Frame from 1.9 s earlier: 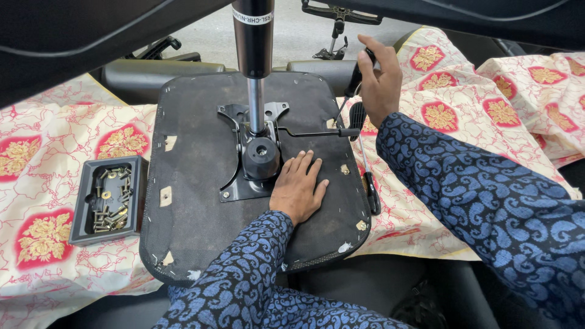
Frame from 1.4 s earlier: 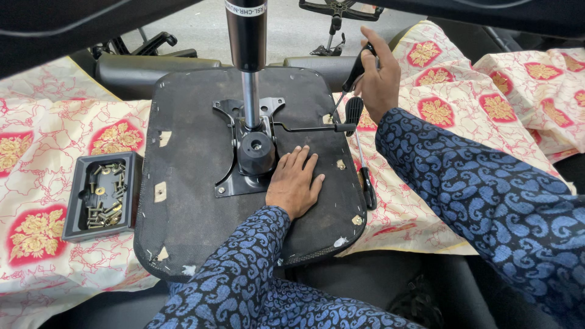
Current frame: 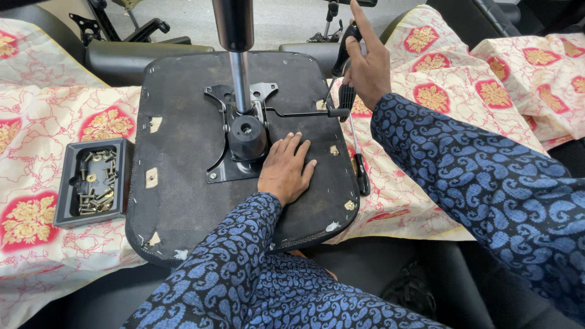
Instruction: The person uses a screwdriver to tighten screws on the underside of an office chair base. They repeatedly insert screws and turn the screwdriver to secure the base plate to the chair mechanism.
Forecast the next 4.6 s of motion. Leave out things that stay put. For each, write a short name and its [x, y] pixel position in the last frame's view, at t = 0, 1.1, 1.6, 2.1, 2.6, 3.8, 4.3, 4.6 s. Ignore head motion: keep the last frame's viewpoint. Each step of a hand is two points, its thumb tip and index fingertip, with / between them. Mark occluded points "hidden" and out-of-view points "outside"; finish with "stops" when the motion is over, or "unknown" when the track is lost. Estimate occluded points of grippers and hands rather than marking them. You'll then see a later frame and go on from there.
right hand: [348, 44]/[353, 10] [335, 40]/[341, 20] [332, 37]/[336, 16] [345, 30]/[348, 8] [353, 33]/[358, 11] [358, 32]/[365, 11] [353, 27]/[359, 9] [353, 32]/[357, 7]

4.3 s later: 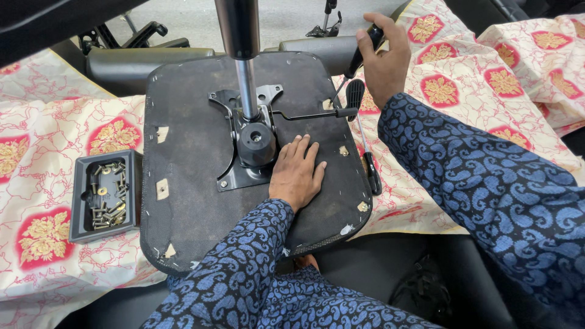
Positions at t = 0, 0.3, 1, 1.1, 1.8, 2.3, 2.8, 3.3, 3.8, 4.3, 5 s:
right hand: [362, 28]/[367, 10] [361, 33]/[365, 9] [360, 34]/[361, 7] [354, 31]/[354, 10] [354, 35]/[355, 7] [359, 46]/[365, 12] [357, 35]/[359, 8] [357, 38]/[360, 12] [351, 43]/[354, 17] [355, 41]/[358, 15] [352, 42]/[358, 24]

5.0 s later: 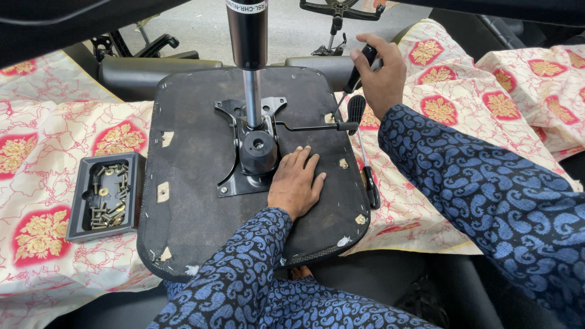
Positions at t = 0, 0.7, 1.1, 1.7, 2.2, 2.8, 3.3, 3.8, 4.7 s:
left hand: [322, 175]/[315, 154] [335, 159]/[322, 141] [350, 155]/[339, 119] [358, 155]/[340, 114] [363, 152]/[335, 113] [364, 150]/[334, 113] [354, 151]/[332, 113] [337, 171]/[328, 141] [329, 179]/[323, 155]
right hand: [355, 52]/[362, 34] [367, 43]/[366, 25] [354, 45]/[355, 26] [365, 45]/[362, 29] [366, 48]/[365, 26] [354, 43]/[355, 21] [349, 43]/[351, 28] [344, 51]/[347, 31] [353, 50]/[353, 37]

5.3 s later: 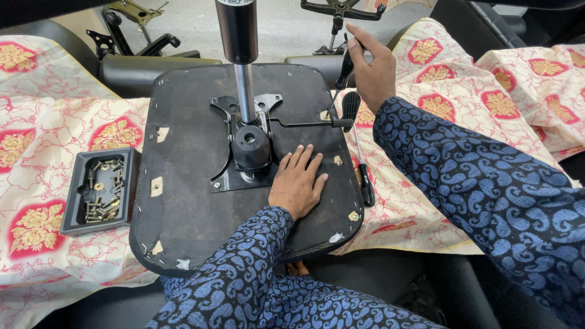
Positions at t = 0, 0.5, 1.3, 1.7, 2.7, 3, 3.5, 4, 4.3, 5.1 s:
right hand: [353, 42]/[349, 24] [357, 41]/[349, 23] [348, 47]/[350, 33] [358, 45]/[356, 27] [357, 48]/[360, 30] [361, 43]/[362, 17] [357, 46]/[356, 23] [353, 46]/[357, 20] [349, 44]/[354, 22] [357, 46]/[360, 20]

